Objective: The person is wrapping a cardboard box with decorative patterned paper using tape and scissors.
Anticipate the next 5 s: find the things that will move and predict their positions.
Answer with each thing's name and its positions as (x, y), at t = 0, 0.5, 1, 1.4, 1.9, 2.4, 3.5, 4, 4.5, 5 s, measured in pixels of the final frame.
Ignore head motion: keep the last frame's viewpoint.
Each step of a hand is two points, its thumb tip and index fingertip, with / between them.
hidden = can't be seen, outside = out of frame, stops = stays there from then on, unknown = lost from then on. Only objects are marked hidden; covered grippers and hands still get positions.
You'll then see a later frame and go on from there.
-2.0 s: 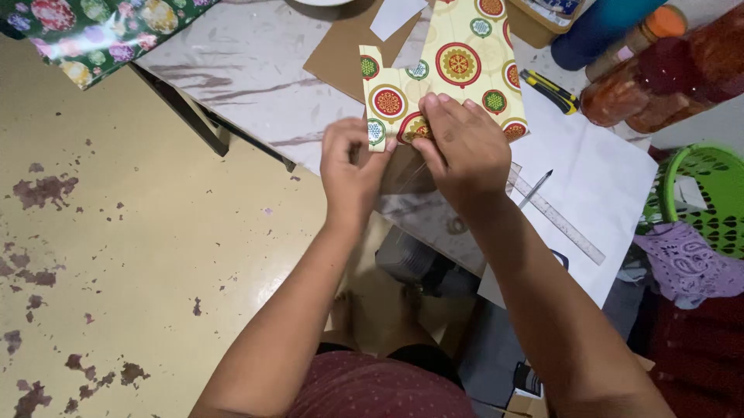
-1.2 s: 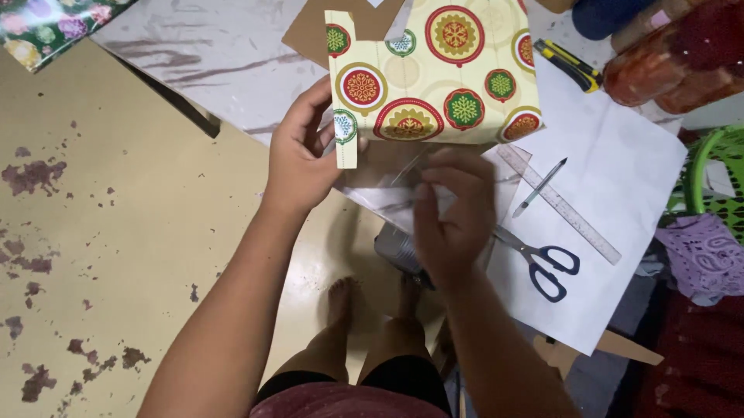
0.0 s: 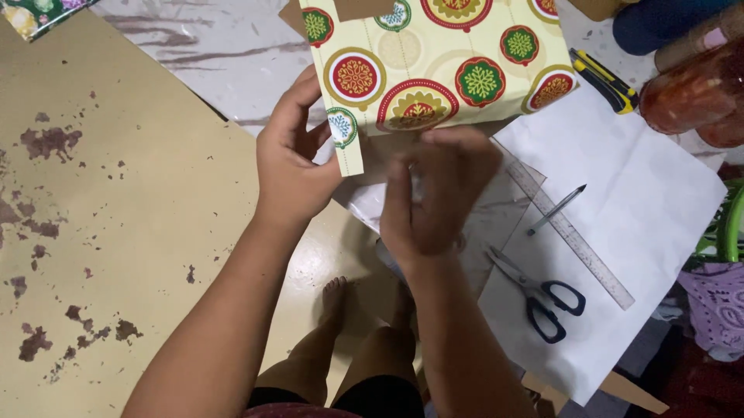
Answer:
left hand: (366, 144)/(332, 77) (368, 146)/(332, 77) (372, 149)/(333, 78) (357, 160)/(285, 73) (465, 117)/(492, 44) (451, 140)/(499, 62) (436, 138)/(494, 60) (442, 136)/(494, 61) (433, 137)/(495, 62) (436, 141)/(495, 65)
right hand: (399, 164)/(409, 155) (447, 129)/(478, 89) (426, 166)/(464, 131) (457, 151)/(485, 128) (420, 173)/(467, 128) (443, 190)/(476, 154) (448, 156)/(464, 149) (447, 145)/(463, 141) (443, 143)/(515, 141) (450, 145)/(520, 133)

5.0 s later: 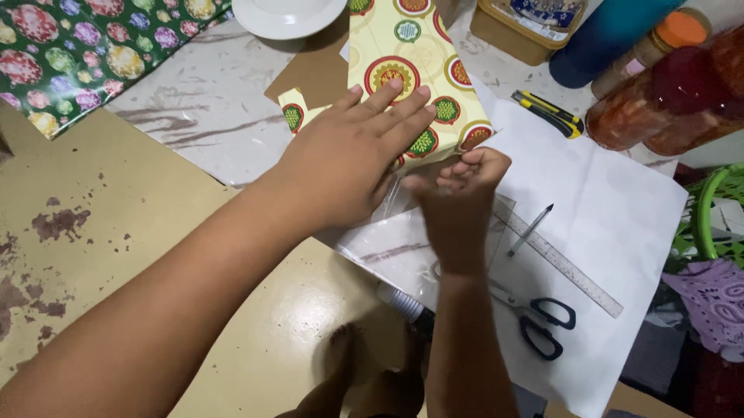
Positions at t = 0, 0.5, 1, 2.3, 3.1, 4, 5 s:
cardboard box covered with yellow patterned paper: (392, 134) (394, 128) (400, 119) (391, 124) stops
small roll of clear tape: (438, 271) (438, 271) (438, 271) (476, 284) (493, 290) (490, 230) (483, 225)
scissors with dark blue handles: (528, 315) (528, 315) (528, 315) (528, 315) (528, 315) (508, 283) (511, 301)
left hand: (392, 170)/(426, 107) (389, 167)/(428, 105) (387, 151)/(424, 102) (434, 271)/(457, 274) (474, 286)/(473, 289) (441, 248)/(451, 249) (440, 251)/(447, 252)
right hand: (410, 174)/(466, 158) (420, 167)/(474, 151) (498, 263)/(506, 257) (494, 295)/(487, 287) (515, 302)/(510, 291) (524, 305)/(526, 284) (507, 309)/(488, 297)

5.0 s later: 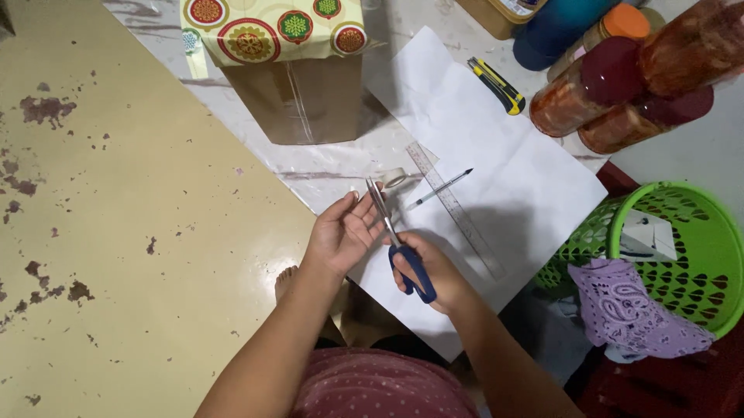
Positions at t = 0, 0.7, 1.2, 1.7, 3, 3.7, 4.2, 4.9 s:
small roll of clear tape: (394, 179) (360, 202) stops
scissors with dark blue handles: (399, 250) (427, 257) (420, 249) (396, 236) (396, 236) (396, 236) hidden hidden
small piece of clear tape: hidden (347, 205) (344, 192) (348, 173) (372, 66) (370, 94) (365, 93) (357, 95)
left hand: (350, 195)/(355, 196) (360, 204)/(344, 196) (354, 198)/(344, 188) (300, 161)/(335, 149) (331, 76)/(334, 1) (330, 88)/outside (325, 93)/outside (330, 54)/(340, 6)
right hand: (392, 255)/(383, 245) (417, 279)/(436, 251) (427, 264)/(435, 242) (356, 185)/(355, 182) (371, 75)/(422, 27) (357, 95)/(360, 86) (352, 89)/(351, 85) (362, 109)/(364, 93)

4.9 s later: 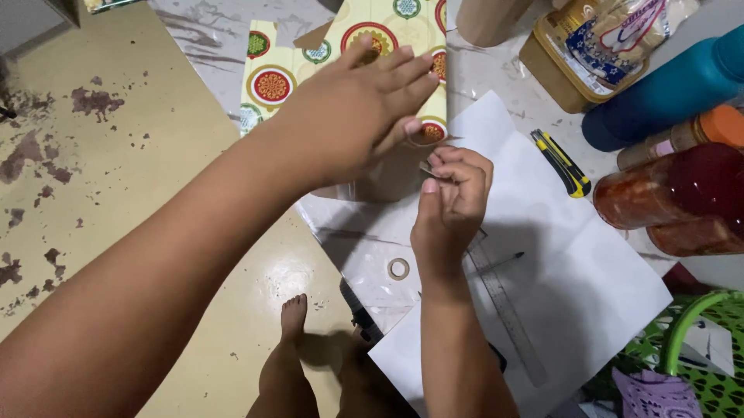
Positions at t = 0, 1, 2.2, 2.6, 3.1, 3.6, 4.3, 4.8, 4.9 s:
small piece of clear tape: (428, 170) (424, 160) (414, 151) (425, 149) (432, 149) hidden hidden hidden hidden
left hand: (410, 130)/(431, 80) (396, 144)/(434, 142) (400, 142)/(447, 140) (402, 141)/(447, 134) (400, 141)/(448, 134) (402, 137)/(451, 135) (408, 130)/(459, 50) (347, 111)/(359, 57) (353, 133)/(351, 79)
right hand: (429, 184)/(438, 171) (428, 174)/(432, 161) (419, 161)/(422, 157) (421, 154)/(426, 149) (418, 146)/(428, 145) (432, 136)/(454, 137) (455, 153)/(466, 139) (447, 120)/(451, 113) (448, 119)/(450, 114)

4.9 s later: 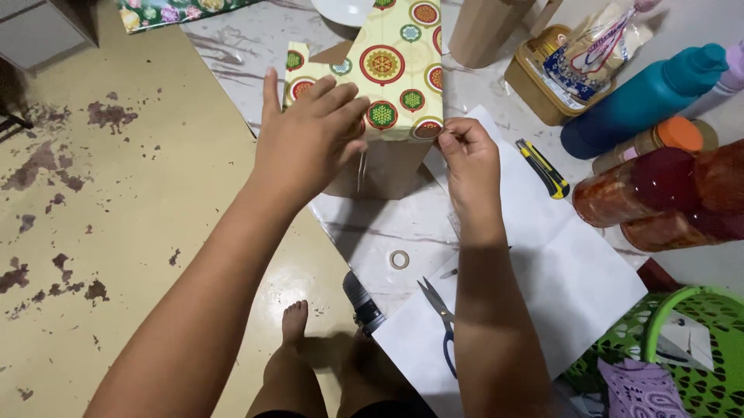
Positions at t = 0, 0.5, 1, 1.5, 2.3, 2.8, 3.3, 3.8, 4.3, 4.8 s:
cardboard box covered with yellow patterned paper: (372, 109) (368, 118) (355, 116) (361, 114) (361, 122) (364, 133) (357, 139) (376, 141) (382, 146) (382, 146)
small roll of clear tape: (399, 259) (399, 259) (399, 259) (399, 259) (399, 259) (399, 259) (399, 259) (399, 259) (410, 274) (411, 308)
left hand: (360, 142)/(360, 97) (388, 155)/(359, 120) (373, 178)/(361, 114) (349, 162)/(333, 107) (234, 124)/(261, 117) (324, 178)/(299, 115) (311, 153)/(300, 102) (306, 148)/(302, 110) (348, 270)/(350, 261) (369, 267)/(400, 289)
right hand: (442, 133)/(444, 129) (439, 141)/(437, 138) (431, 130)/(431, 105) (394, 151)/(414, 134) (412, 168)/(415, 144) (319, 168)/(325, 111) (308, 171)/(303, 105) (331, 187)/(331, 127) (416, 289)/(409, 277) (424, 322)/(421, 313)

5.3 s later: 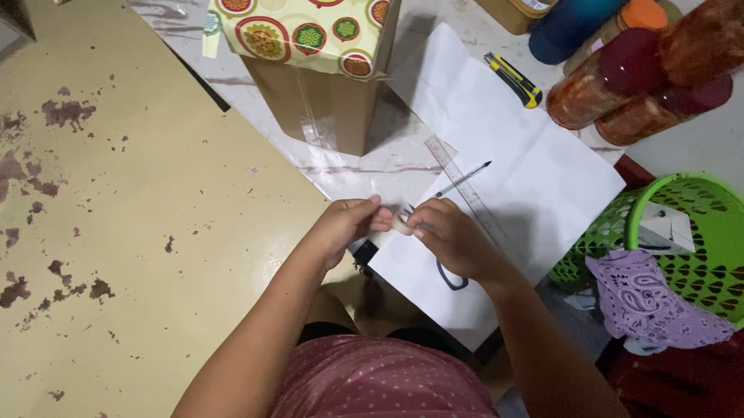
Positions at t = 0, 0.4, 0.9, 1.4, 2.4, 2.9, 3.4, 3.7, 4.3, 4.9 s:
cardboard box covered with yellow patterned paper: (308, 52) (308, 52) (308, 52) (308, 52) (308, 52) (308, 52) (308, 52) (308, 52) (308, 52) (298, 65)
small roll of clear tape: (401, 223) (417, 222) (443, 216) (430, 189) (394, 192) (387, 202) stops
small piece of clear tape: hidden hidden hidden hidden hidden (375, 197) (342, 185) (289, 174) hidden hidden
left hand: (373, 195)/(388, 216) (398, 216)/(398, 221) (403, 211)/(412, 214) (366, 189)/(396, 192) (373, 191)/(376, 195) (383, 199)/(366, 191) (317, 175)/(338, 186) (269, 185)/(280, 185) (263, 121)/(228, 66) (273, 118)/(214, 30)
right hand: (418, 235)/(414, 225) (431, 235)/(431, 227) (453, 233)/(459, 215) (465, 276)/(468, 271) (415, 270)/(428, 268) (442, 264)/(459, 250) (388, 209)/(391, 191) (298, 192)/(300, 180) (359, 109)/(381, 70) (393, 52)/outside

